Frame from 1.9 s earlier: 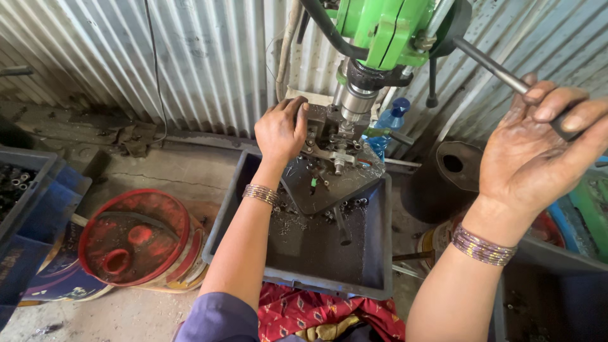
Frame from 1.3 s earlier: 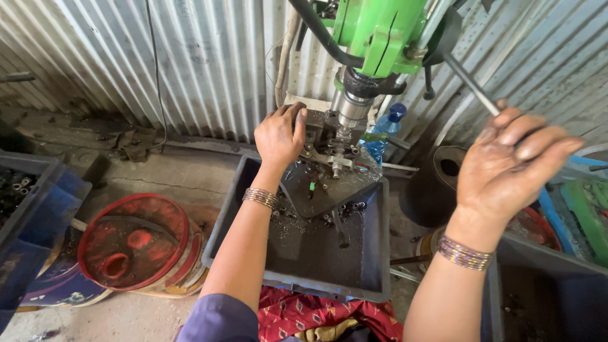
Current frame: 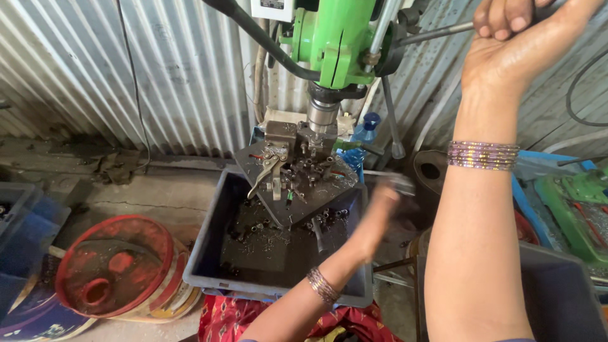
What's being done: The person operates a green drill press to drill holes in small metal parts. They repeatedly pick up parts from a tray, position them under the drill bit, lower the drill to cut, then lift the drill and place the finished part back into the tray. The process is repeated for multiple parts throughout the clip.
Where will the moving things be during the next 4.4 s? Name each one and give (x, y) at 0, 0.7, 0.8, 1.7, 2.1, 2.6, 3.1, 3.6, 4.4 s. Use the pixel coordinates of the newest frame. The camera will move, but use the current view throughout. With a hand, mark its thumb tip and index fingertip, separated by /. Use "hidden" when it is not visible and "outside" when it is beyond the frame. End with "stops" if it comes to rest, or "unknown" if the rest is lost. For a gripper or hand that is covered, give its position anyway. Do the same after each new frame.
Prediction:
drill press feed handle: (465, 28) (462, 28) (461, 28) (467, 28) (468, 29) (469, 44) (465, 75) (462, 77) (457, 79)
metal toggle clamp lever: (263, 176) (263, 176) (263, 176) (263, 176) (263, 155) (289, 164) stops
left hand: (388, 189)/(395, 179) (336, 188)/(331, 180) (329, 190)/(328, 177) (312, 156)/(315, 156) (269, 144)/(260, 134) (285, 126)/(273, 120) (280, 123)/(274, 120) stops
right hand: outside/(529, 30) outside/(527, 29) outside/(527, 31) outside/(530, 35) outside/(533, 29) (583, 31)/(525, 67) (563, 98)/(508, 122) (554, 107)/(501, 130) (552, 112)/(499, 132)

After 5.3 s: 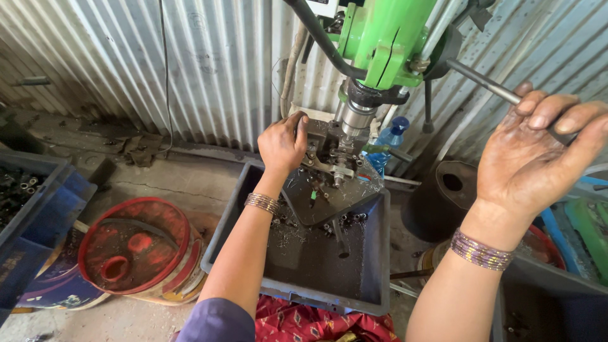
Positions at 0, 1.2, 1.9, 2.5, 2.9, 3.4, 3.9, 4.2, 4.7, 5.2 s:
drill press feed handle: (503, 93) (500, 97) (495, 101) (478, 111) (528, 46) (520, 40) (515, 37) stops
metal toggle clamp lever: (312, 161) (312, 161) (311, 161) (310, 159) (304, 159) (293, 160) (286, 172) stops
small dark metal part: (341, 149) (341, 149) (341, 149) (341, 149) (341, 149) (341, 149) (363, 178) hidden hidden hidden
left hand: (305, 117)/(302, 114) (305, 117)/(302, 114) (304, 117)/(301, 113) (302, 117)/(294, 115) (294, 114)/(282, 127) (298, 163)/(301, 167) (341, 170)/(360, 165) (405, 219)/(385, 180) (347, 195)/(355, 188) (341, 170)/(342, 165)
right hand: outside/(543, 152) (605, 143)/(541, 157) (598, 151)/(536, 163) (565, 154)/(512, 170) outside outside/(607, 42) outside/(585, 45) outside/(588, 40) outside/(583, 44) outside/(586, 46)

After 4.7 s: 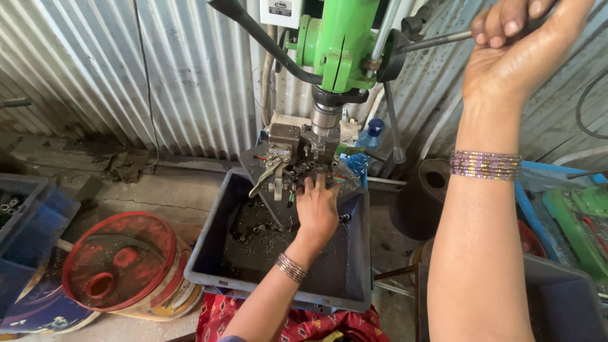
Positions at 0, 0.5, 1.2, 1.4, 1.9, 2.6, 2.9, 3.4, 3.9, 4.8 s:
drill press feed handle: (464, 36) (464, 37) (467, 37) (469, 37) (474, 39) (469, 79) (467, 81) (466, 83) (465, 85) (461, 90)
metal toggle clamp lever: (265, 176) (265, 176) (265, 176) (265, 176) (287, 167) stops
small dark metal part: (310, 174) (315, 173) (318, 153) (318, 153) hidden hidden hidden hidden hidden hidden
left hand: (329, 197)/(337, 190) (323, 173)/(324, 168) (322, 166)/(321, 165) (300, 178)/(283, 156) (283, 130)/(280, 123) (285, 127)/(281, 124) (282, 125)/(281, 123) stops
right hand: outside/(525, 41) (591, 3)/(527, 43) (591, 0)/(536, 42) (586, 5)/(539, 40) (577, 17)/(546, 39) (542, 101)/(512, 120) (537, 108)/(507, 125) (530, 115)/(500, 133) (532, 119)/(499, 135) (527, 125)/(493, 142)

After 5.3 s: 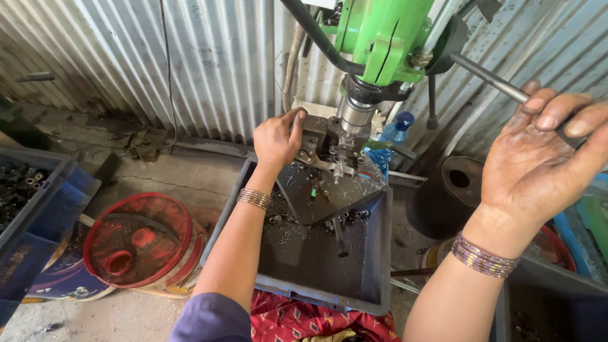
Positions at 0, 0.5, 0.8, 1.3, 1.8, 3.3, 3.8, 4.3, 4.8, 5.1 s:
drill press feed handle: (511, 91) (508, 92) (507, 94) (505, 96) (501, 99) (545, 32) (531, 29) (525, 29) stops
metal toggle clamp lever: (309, 159) (309, 159) (309, 159) (309, 159) (310, 158) (284, 167) stops
left hand: (303, 113)/(301, 111) (303, 113)/(301, 110) (303, 112)/(301, 109) (303, 113)/(300, 110) (303, 113)/(301, 109) (257, 165)/(257, 167) (319, 153)/(334, 145) (320, 141)/(344, 141) (380, 182)/(364, 162) (359, 169)/(349, 162)
right hand: (593, 139)/(544, 152) (595, 143)/(544, 157) (596, 145)/(544, 157) (596, 149)/(541, 161) (598, 153)/(542, 164) outside outside outside outside outside

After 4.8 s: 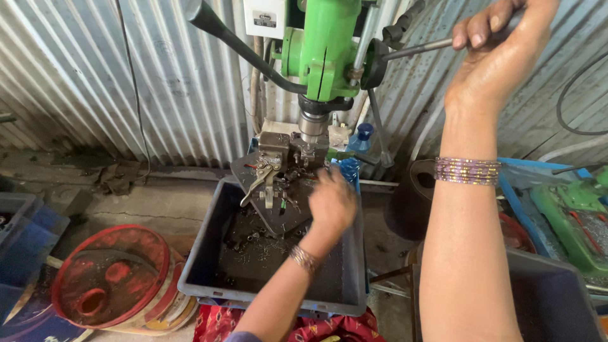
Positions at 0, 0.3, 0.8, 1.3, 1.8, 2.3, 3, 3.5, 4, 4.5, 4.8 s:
drill press feed handle: (443, 44) (444, 43) (450, 43) (454, 42) (460, 45) (450, 84) (449, 88) (447, 90) (447, 93) stops
metal toggle clamp lever: (256, 184) (256, 184) (256, 184) (256, 184) (280, 172) stops
small dark metal part: hidden (308, 170) (298, 172) (309, 156) hidden hidden hidden hidden hidden hidden hidden
left hand: (350, 189)/(334, 172) (330, 179)/(320, 174) (309, 168)/(306, 169) (315, 188)/(306, 170) (278, 138)/(267, 124) (278, 137)/(271, 132) (276, 135)/(273, 132) stops
right hand: outside/(504, 27) outside/(508, 21) (560, 7)/(512, 27) (561, 9)/(517, 35) (557, 15)/(520, 36) (532, 95)/(498, 112) (521, 115)/(485, 130) (514, 124)/(478, 139) (515, 126)/(479, 141) (515, 130)/(478, 146) (514, 133)/(477, 148)

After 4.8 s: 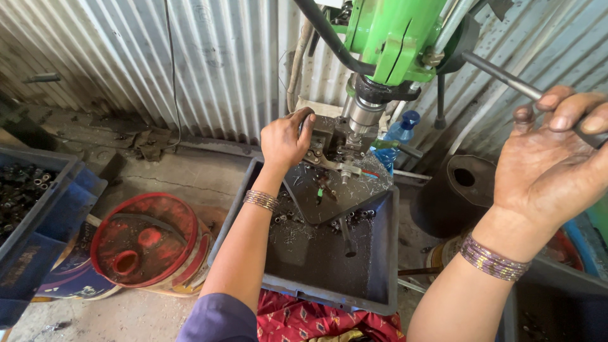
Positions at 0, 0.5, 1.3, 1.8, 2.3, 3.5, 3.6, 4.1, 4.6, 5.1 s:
drill press feed handle: (530, 91) (526, 94) (522, 96) (517, 98) (496, 111) (543, 21) (543, 20) (538, 19) (532, 22) (535, 24)
metal toggle clamp lever: (315, 159) (315, 159) (315, 157) (314, 157) (315, 157) (293, 167) stops
small dark metal part: hidden hidden hidden hidden hidden hidden hidden hidden (325, 169) (347, 173)
left hand: (313, 116)/(309, 110) (312, 116)/(309, 110) (312, 115)/(309, 110) (311, 115)/(308, 109) (312, 115)/(308, 111) (377, 169)/(395, 165) (454, 215)/(451, 187) (362, 198)/(333, 171) (353, 186)/(341, 178) (360, 175)/(349, 165)
right hand: outside/(559, 155) outside/(557, 157) outside/(554, 164) outside/(552, 168) (585, 166)/(532, 175) outside outside outside/(607, 25) outside/(606, 32) outside

